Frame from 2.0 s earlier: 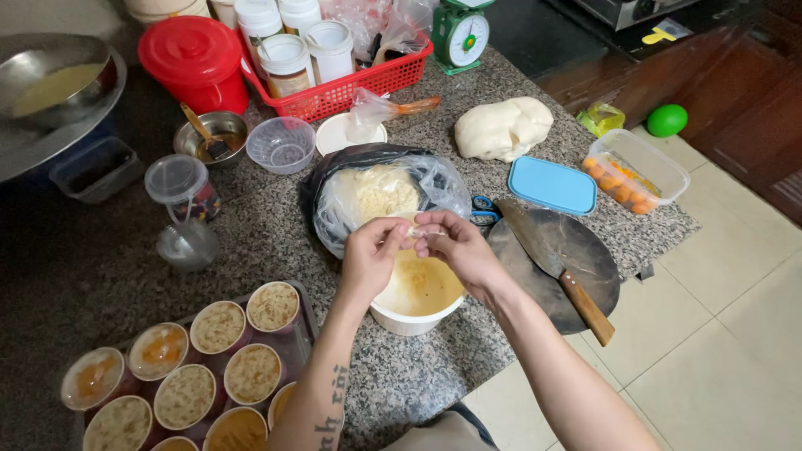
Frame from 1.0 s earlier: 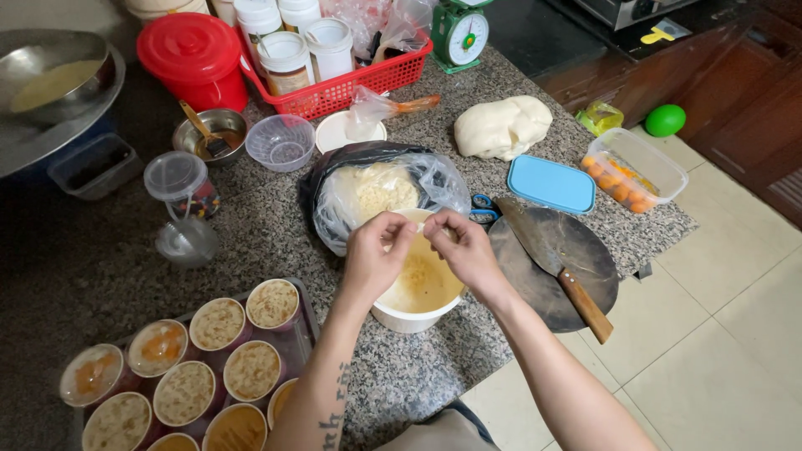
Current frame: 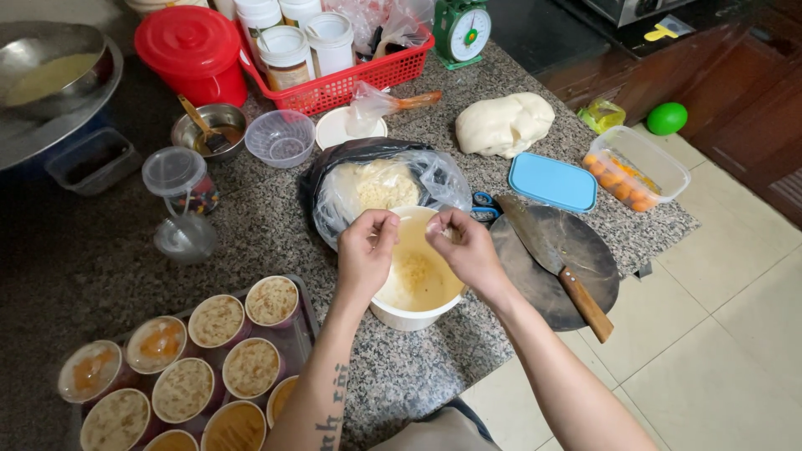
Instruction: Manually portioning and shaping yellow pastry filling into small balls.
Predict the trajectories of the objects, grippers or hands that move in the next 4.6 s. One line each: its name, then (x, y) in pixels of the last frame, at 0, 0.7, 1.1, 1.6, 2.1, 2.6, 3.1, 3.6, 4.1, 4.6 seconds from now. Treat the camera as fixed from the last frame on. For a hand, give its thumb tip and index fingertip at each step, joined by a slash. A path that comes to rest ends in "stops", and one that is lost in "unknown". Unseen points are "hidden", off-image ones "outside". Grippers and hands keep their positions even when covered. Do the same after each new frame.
small pale fibrous piece of food: (445, 233) (419, 227) (415, 228) (434, 227) (420, 228) (428, 224) (425, 231) (425, 234) (415, 225) (417, 225)
left hand: (392, 219)/(399, 223) (413, 233)/(414, 234) (405, 229)/(410, 231) (391, 222)/(393, 226) (408, 230)/(410, 226) (406, 230)/(408, 231) (423, 236)/(422, 233) (419, 235)/(415, 227) (407, 231)/(410, 229) (412, 231)/(411, 231)
right hand: (427, 233)/(429, 228) (420, 234)/(420, 235) (417, 233)/(419, 231) (430, 225)/(428, 228) (427, 224)/(422, 234) (443, 210)/(422, 222) (431, 230)/(431, 194) (437, 234)/(438, 190) (417, 232)/(413, 234) (422, 225)/(419, 230)

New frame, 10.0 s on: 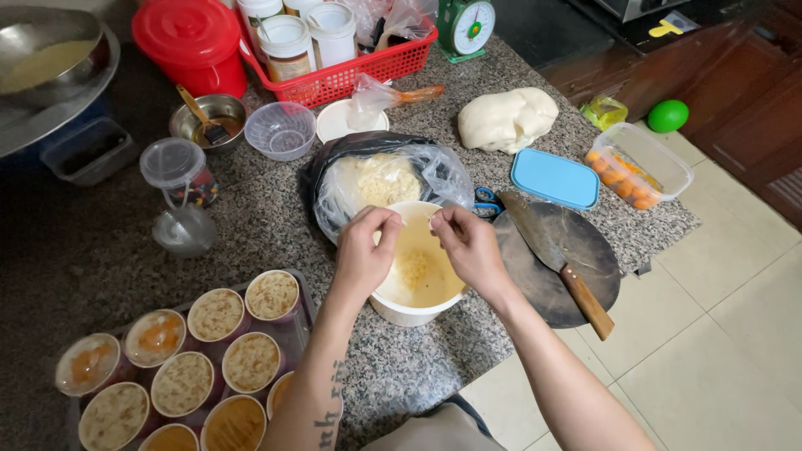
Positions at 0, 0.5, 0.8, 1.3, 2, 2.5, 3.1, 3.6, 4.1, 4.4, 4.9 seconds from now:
small pale fibrous piece of food: (432, 222) (449, 226) (442, 233) (424, 232) (428, 221) (419, 223) (427, 220) (425, 221) (431, 219) (421, 227) (443, 233)
left hand: (395, 219)/(399, 225) (404, 226)/(405, 229) (402, 230)/(394, 241) (421, 237)/(422, 233) (394, 216)/(396, 216) (410, 226)/(413, 227) (401, 221)/(402, 221) (403, 227)/(404, 221) (402, 222)/(403, 222) (413, 228)/(412, 230) (415, 227)/(415, 231)
right hand: (436, 223)/(433, 226) (433, 220)/(431, 224) (424, 234)/(421, 233) (427, 226)/(419, 204) (429, 223)/(425, 227) (422, 231)/(417, 233) (428, 224)/(424, 227) (425, 224)/(421, 229) (431, 224)/(427, 226) (415, 236)/(413, 233) (422, 232)/(420, 234)

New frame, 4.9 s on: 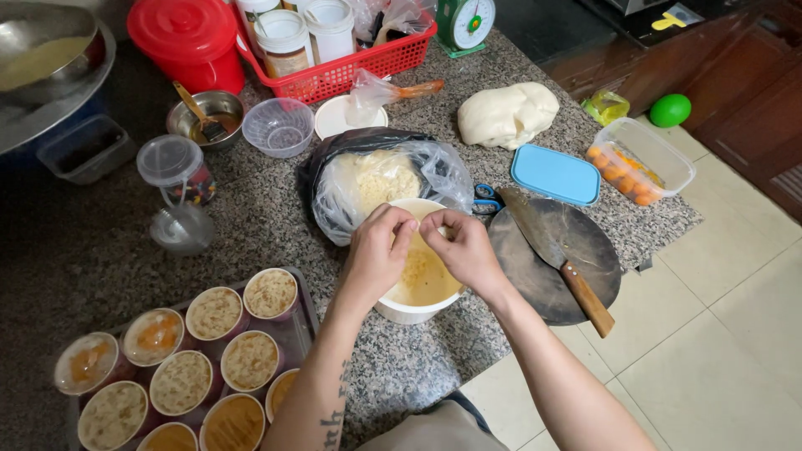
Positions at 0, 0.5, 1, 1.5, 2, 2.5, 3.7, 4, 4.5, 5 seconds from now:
small pale fibrous piece of food: (442, 231) (425, 222) (458, 226) (431, 228) (427, 224) (425, 221) (412, 224) (425, 224) (420, 223) (444, 230)
left hand: (414, 224)/(414, 229) (418, 226)/(416, 227) (388, 213)/(390, 217) (423, 237)/(427, 224) (407, 232)/(406, 226) (399, 219)/(401, 221) (403, 222)/(406, 223) (392, 213)/(395, 217) (398, 219)/(401, 225) (403, 230)/(400, 228)
right hand: (421, 229)/(419, 231) (426, 226)/(424, 225) (438, 224)/(436, 223) (434, 233)/(433, 191) (435, 225)/(428, 200) (433, 217)/(421, 213) (427, 230)/(417, 227) (425, 230)/(422, 231) (425, 230)/(422, 230) (423, 243)/(427, 230)

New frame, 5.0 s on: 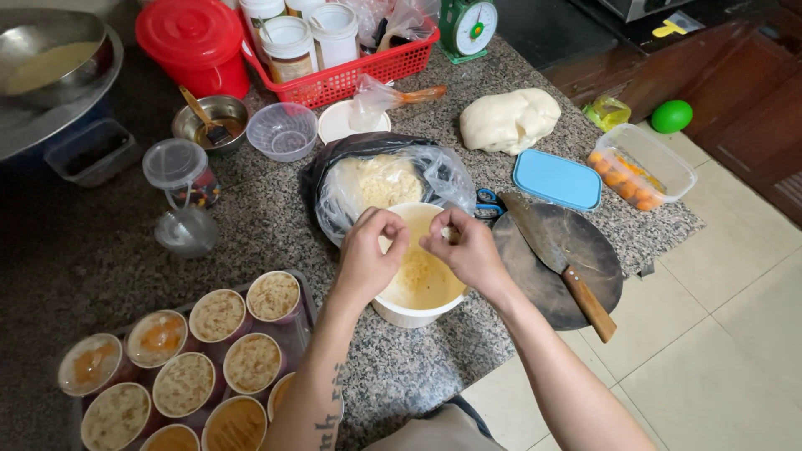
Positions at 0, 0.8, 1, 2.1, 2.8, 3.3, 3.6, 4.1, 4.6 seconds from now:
small pale fibrous piece of food: (446, 233) (432, 226) (427, 232) (425, 229) (430, 224) (438, 226) (445, 231) (436, 232) (433, 233)
left hand: (405, 232)/(402, 231) (400, 229)/(399, 229) (425, 235)/(425, 231) (406, 218)/(409, 220) (403, 219)/(405, 223) (416, 233)/(407, 235) (418, 228)/(418, 229) (417, 239)/(412, 231) (409, 236)/(410, 230)
right hand: (425, 246)/(429, 233) (446, 226)/(439, 202) (438, 226)/(428, 205) (437, 222)/(430, 231) (439, 225)/(433, 227) (441, 222)/(437, 225) (428, 229)/(427, 230) (443, 240)/(433, 204) (440, 230)/(428, 206)

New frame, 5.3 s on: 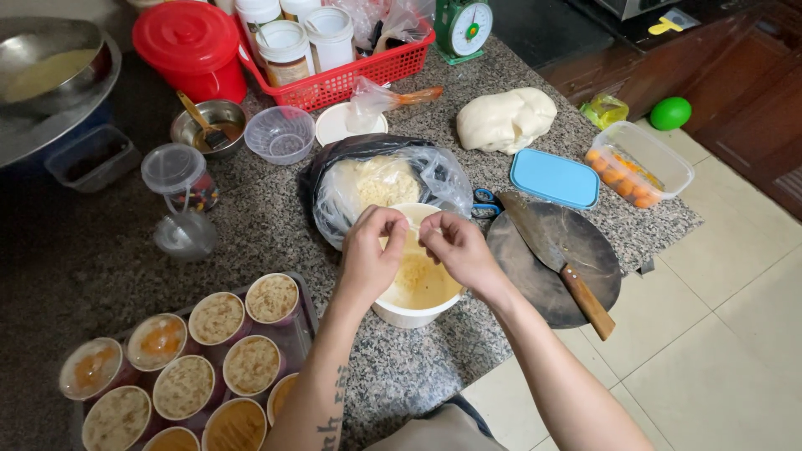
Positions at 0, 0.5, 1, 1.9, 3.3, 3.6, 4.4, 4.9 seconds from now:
small pale fibrous piece of food: (420, 229) (418, 226) (432, 221) (443, 227) (427, 226) (414, 224) (420, 227) (419, 231)
right hand: (422, 231)/(419, 234) (421, 228)/(420, 232) (438, 218)/(435, 222) (434, 240)/(433, 217) (429, 224)/(424, 229) (420, 228)/(418, 224) (418, 232)/(420, 228) (419, 232)/(419, 233)

